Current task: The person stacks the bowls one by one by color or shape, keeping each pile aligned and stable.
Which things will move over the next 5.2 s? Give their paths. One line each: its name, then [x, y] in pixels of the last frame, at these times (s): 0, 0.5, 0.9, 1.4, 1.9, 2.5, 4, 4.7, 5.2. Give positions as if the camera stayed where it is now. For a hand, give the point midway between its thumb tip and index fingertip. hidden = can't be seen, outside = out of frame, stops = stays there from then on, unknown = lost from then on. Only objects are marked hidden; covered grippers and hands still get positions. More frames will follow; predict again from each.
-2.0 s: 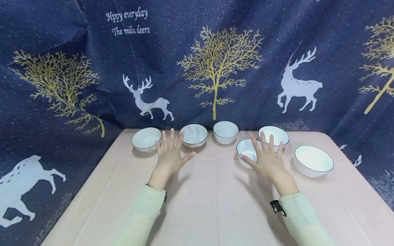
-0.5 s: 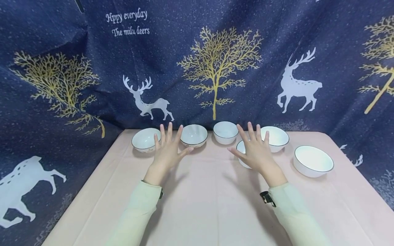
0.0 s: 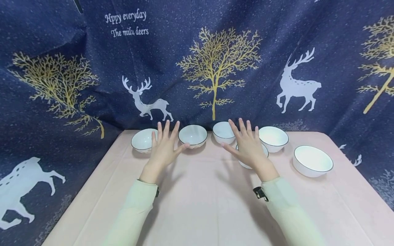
left hand: [182, 133] [176, 129] [170, 127] [159, 124] [146, 123] [136, 125] [128, 138] [130, 143] [130, 143]
right hand: [226, 132] [218, 129] [211, 127] [205, 125] [200, 126] [200, 129] [203, 134] stops

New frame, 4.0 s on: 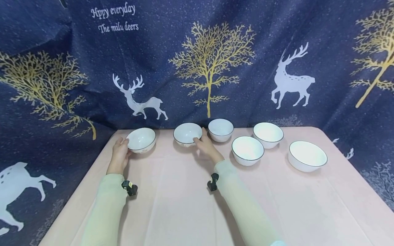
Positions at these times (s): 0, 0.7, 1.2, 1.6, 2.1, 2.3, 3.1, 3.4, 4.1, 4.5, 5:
white patterned bowl with dark rim: [188, 135] [188, 134] [188, 134] [188, 136] [187, 137] [187, 138] [184, 144] [182, 147] [179, 156] [180, 160] [182, 163]
right hand: [198, 132] [200, 133] [200, 133] [201, 133] [200, 134] [200, 135] [198, 139] [196, 142] [192, 150] [193, 152] [195, 154]

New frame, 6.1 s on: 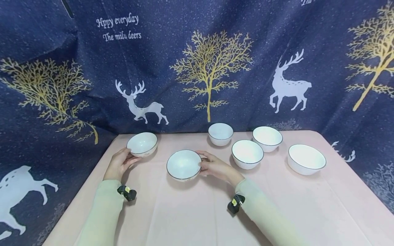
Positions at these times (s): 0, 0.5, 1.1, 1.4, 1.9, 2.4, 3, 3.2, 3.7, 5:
white patterned bowl with dark rim: [142, 144] [144, 142] [154, 137] [159, 138] [166, 143] [173, 150] [178, 156] [179, 157] [181, 159] [184, 161]
left hand: [128, 148] [130, 146] [139, 141] [143, 141] [150, 146] [156, 152] [161, 156] [162, 157] [164, 158] [167, 159]

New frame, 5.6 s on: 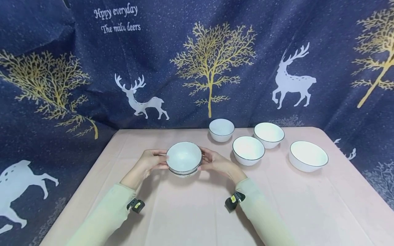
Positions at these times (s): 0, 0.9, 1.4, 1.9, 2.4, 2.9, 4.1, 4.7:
left hand: [167, 155] [165, 156] [166, 153] [170, 146] [181, 140] [199, 135] [231, 140] [232, 146]
right hand: [197, 158] [196, 158] [201, 156] [208, 151] [222, 143] [240, 130] [284, 116] [286, 123]

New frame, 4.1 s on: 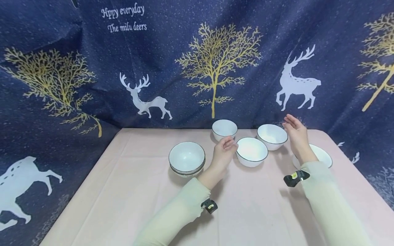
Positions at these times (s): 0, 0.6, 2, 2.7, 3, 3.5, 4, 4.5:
plain white bowl with dark rim: [252, 152] [252, 152] [252, 152] [252, 152] [252, 152] [251, 154] [247, 155] [243, 158]
left hand: [234, 141] [235, 147] [239, 151] [239, 152] [239, 153] [237, 155] [233, 155] [228, 158]
right hand: [288, 118] [290, 124] [283, 139] [281, 140] stops

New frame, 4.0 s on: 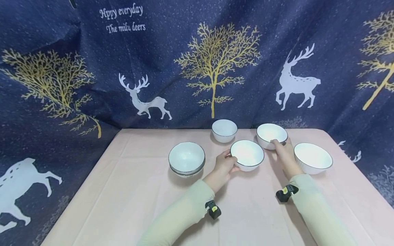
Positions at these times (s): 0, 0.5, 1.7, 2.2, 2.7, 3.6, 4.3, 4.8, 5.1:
plain white bowl with dark rim: [247, 155] [243, 157] [234, 162] stops
left hand: [233, 155] [228, 158] [219, 163] [219, 163] [222, 161] stops

